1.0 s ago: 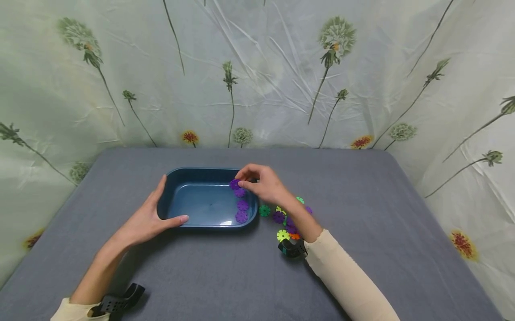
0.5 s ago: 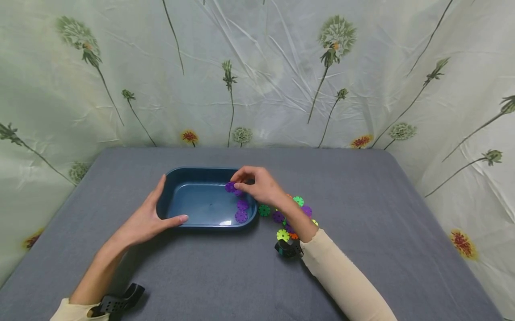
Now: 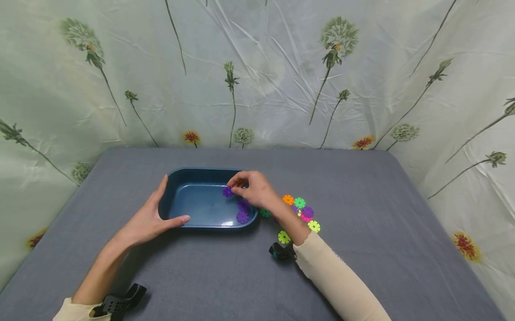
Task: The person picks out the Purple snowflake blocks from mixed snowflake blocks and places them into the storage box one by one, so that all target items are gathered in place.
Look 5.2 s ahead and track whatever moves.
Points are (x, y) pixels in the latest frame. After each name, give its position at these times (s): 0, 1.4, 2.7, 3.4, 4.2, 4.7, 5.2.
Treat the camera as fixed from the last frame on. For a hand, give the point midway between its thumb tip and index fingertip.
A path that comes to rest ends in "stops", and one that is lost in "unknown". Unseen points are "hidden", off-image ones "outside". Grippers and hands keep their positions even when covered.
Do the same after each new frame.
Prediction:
right hand: (227, 190) (232, 189) (264, 190) (274, 196) (282, 205) (287, 210) (289, 214)

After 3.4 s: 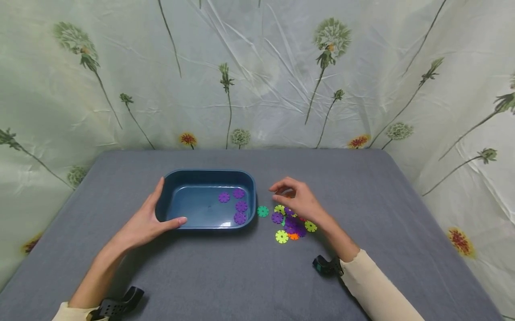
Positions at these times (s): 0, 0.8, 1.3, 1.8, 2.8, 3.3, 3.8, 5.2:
purple snowflake block: (291, 213) (291, 213) (291, 213) (291, 212) (292, 206) (290, 206) (283, 204) (258, 189)
right hand: (271, 196) (279, 205) (284, 210) (286, 213) (288, 208) (288, 207) (282, 203) (259, 188)

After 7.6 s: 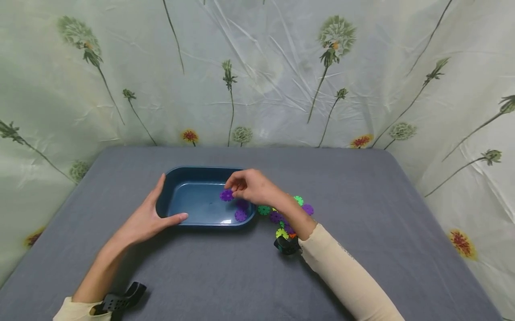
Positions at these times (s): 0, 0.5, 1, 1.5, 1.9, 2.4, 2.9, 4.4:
purple snowflake block: (227, 194) (226, 198) (227, 201) (228, 204) stops
right hand: (227, 194) (224, 197) (225, 200) (225, 201) (225, 199) (228, 193) (240, 189) (267, 199)

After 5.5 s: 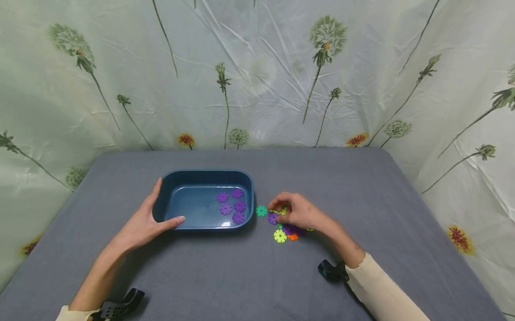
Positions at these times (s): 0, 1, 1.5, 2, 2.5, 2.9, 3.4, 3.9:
purple snowflake block: (274, 218) (272, 217) (269, 212) (265, 201) (259, 193) (252, 192) (243, 191) (237, 192)
right hand: (270, 217) (269, 216) (268, 210) (264, 200) (259, 192) (252, 192) (243, 190) (237, 191)

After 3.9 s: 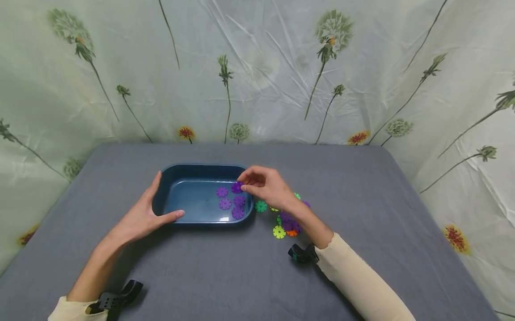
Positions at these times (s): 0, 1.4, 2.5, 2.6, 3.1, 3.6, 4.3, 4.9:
purple snowflake block: (237, 187) (219, 199) (220, 213) stops
right hand: (238, 186) (218, 197) (217, 212) (216, 212) (217, 210) (218, 202) (234, 191) (248, 189)

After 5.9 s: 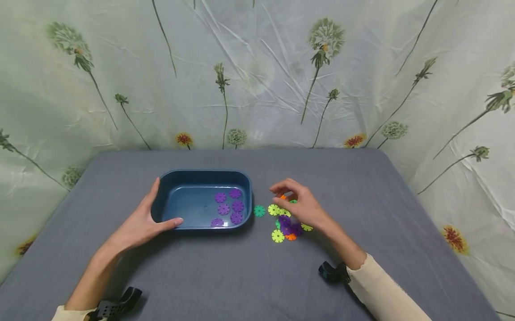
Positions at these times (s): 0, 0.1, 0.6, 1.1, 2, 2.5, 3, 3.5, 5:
purple snowflake block: (303, 210) (303, 210) (303, 210) (303, 210) (301, 210) (301, 209) (295, 207) (286, 200) (254, 188)
right hand: (269, 198) (272, 197) (281, 200) (293, 204) (301, 212) (301, 211) (296, 207) (284, 201) (253, 187)

